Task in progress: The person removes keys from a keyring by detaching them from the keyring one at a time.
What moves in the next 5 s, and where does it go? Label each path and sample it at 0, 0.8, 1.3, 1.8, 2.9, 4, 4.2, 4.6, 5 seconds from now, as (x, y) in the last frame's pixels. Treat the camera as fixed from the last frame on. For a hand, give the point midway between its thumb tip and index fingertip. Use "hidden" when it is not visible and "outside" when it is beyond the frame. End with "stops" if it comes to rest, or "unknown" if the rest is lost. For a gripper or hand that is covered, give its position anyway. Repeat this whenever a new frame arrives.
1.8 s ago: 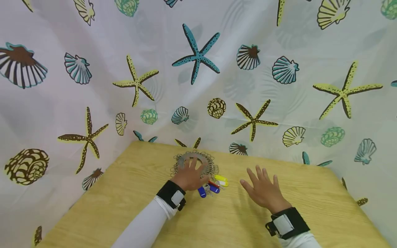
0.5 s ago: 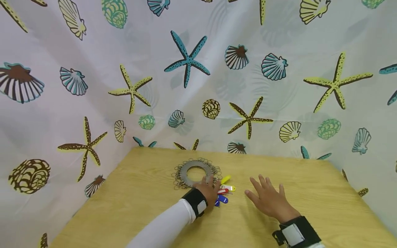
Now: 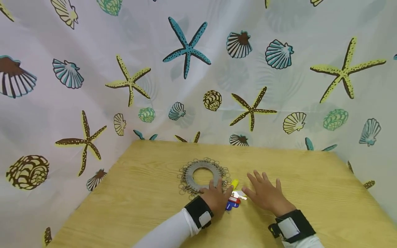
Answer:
key with yellow tag: (234, 185) (238, 191) (240, 196) (239, 192) (228, 182) (231, 181) (229, 183) (227, 182) (224, 183)
left hand: (228, 193) (226, 190) (224, 188) (226, 189) (226, 184) (225, 184) stops
right hand: (243, 179) (236, 192) (234, 182) (231, 181) (223, 180) stops

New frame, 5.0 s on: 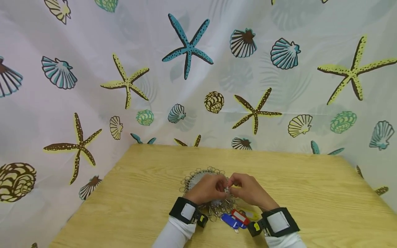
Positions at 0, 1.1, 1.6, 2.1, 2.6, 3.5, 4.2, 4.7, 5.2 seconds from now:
key with yellow tag: (228, 190) (227, 190) (228, 191) (228, 191) (230, 194) (232, 197) stops

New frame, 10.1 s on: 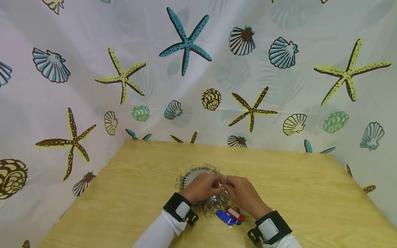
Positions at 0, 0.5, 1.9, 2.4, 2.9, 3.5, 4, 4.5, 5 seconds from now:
key with yellow tag: (224, 190) (225, 191) (225, 192) (225, 191) (225, 190) (225, 190) (228, 191) (233, 190) (263, 195)
right hand: (223, 184) (222, 182) (223, 182) (222, 182) (222, 181) (220, 178) (221, 177) (226, 177) (256, 181)

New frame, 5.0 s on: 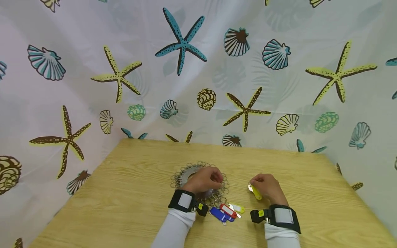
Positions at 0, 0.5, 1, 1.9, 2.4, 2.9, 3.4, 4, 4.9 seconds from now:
key with yellow tag: (256, 192) (267, 195) stops
right hand: (250, 179) (262, 182) (245, 181) (225, 186) (224, 179) stops

